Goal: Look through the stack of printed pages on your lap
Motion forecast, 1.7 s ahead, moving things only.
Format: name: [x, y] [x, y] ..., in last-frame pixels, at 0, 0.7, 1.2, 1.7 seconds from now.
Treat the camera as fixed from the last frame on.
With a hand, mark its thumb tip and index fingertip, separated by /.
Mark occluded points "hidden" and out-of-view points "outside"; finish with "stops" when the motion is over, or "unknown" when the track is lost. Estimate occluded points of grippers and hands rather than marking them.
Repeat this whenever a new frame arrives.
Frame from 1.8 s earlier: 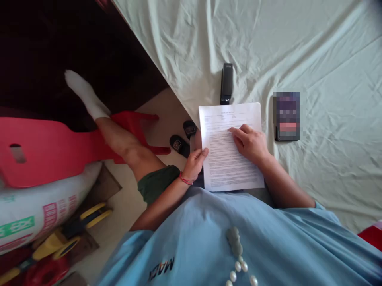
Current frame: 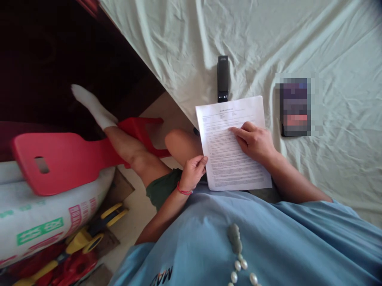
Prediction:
stack of printed pages: [233, 145] [225, 144] stops
left hand: [210, 156]/[208, 165] [204, 159]/[198, 171] stops
right hand: [237, 134]/[229, 129] [253, 124]/[256, 119] [251, 127]/[251, 132] [249, 127]/[245, 125]

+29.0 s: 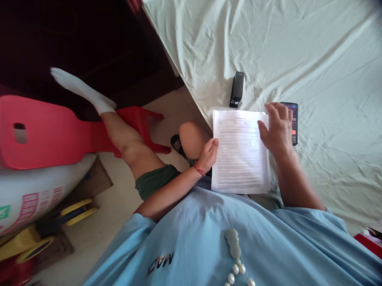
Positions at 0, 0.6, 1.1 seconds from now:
right hand: [258, 121]/[260, 105] [226, 119]/[212, 116] [229, 119]/[214, 115]

